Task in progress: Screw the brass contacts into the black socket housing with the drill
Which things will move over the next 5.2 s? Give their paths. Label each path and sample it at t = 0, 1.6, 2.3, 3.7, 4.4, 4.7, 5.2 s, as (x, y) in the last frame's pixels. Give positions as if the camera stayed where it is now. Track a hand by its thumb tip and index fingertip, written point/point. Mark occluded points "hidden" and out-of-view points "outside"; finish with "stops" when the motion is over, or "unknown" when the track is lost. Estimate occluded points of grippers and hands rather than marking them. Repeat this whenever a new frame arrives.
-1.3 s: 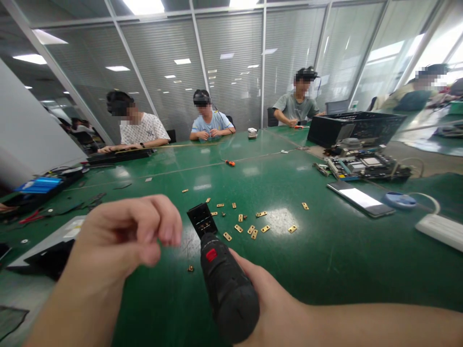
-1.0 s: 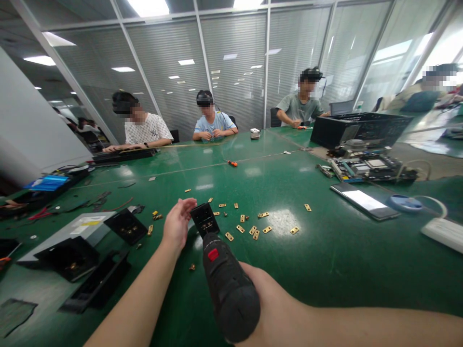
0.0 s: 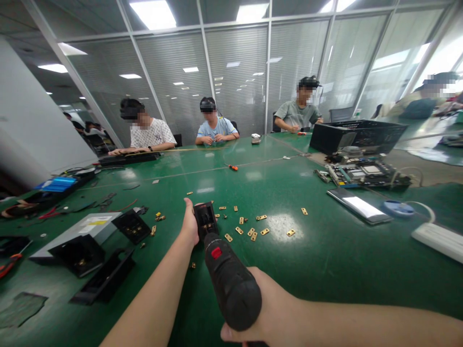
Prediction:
black cordless drill with red switch: (230, 280) hidden (238, 275) (244, 241) (247, 242) (244, 240) (244, 245)
black socket housing: (205, 218) (204, 218) (203, 219) (198, 219) stops
left hand: (187, 198)/(209, 207) (202, 202)/(207, 210) (201, 202)/(207, 210) (196, 201)/(201, 208) stops

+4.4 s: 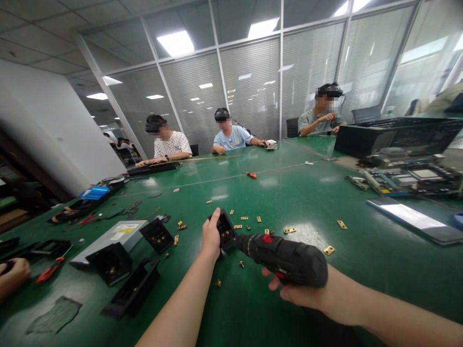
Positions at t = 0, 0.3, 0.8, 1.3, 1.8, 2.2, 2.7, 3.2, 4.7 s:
right hand: (282, 298)/(261, 244) (284, 306)/(258, 250) (286, 316)/(260, 237) (285, 313)/(261, 237) (286, 313)/(260, 238) (286, 315)/(257, 238) stops

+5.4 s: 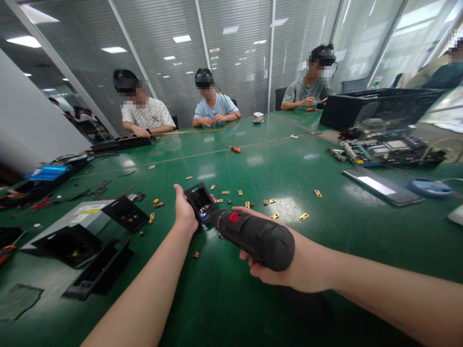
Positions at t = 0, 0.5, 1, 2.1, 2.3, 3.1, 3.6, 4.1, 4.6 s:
left hand: (175, 184)/(204, 189) (176, 185)/(204, 189) (176, 184)/(204, 190) (180, 185)/(203, 190) (175, 185)/(201, 190) (202, 186)/(201, 192) stops

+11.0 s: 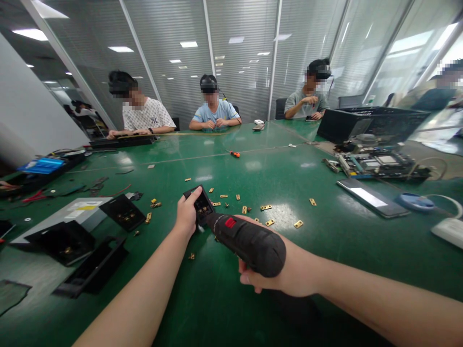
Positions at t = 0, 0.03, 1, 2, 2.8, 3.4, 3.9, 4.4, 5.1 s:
right hand: (242, 290)/(228, 222) (242, 291)/(228, 222) (245, 295)/(243, 264) (254, 307)/(246, 273) (255, 315)/(245, 283) (255, 312)/(246, 282) (257, 314)/(246, 283) (255, 312)/(243, 279) (258, 314)/(243, 280)

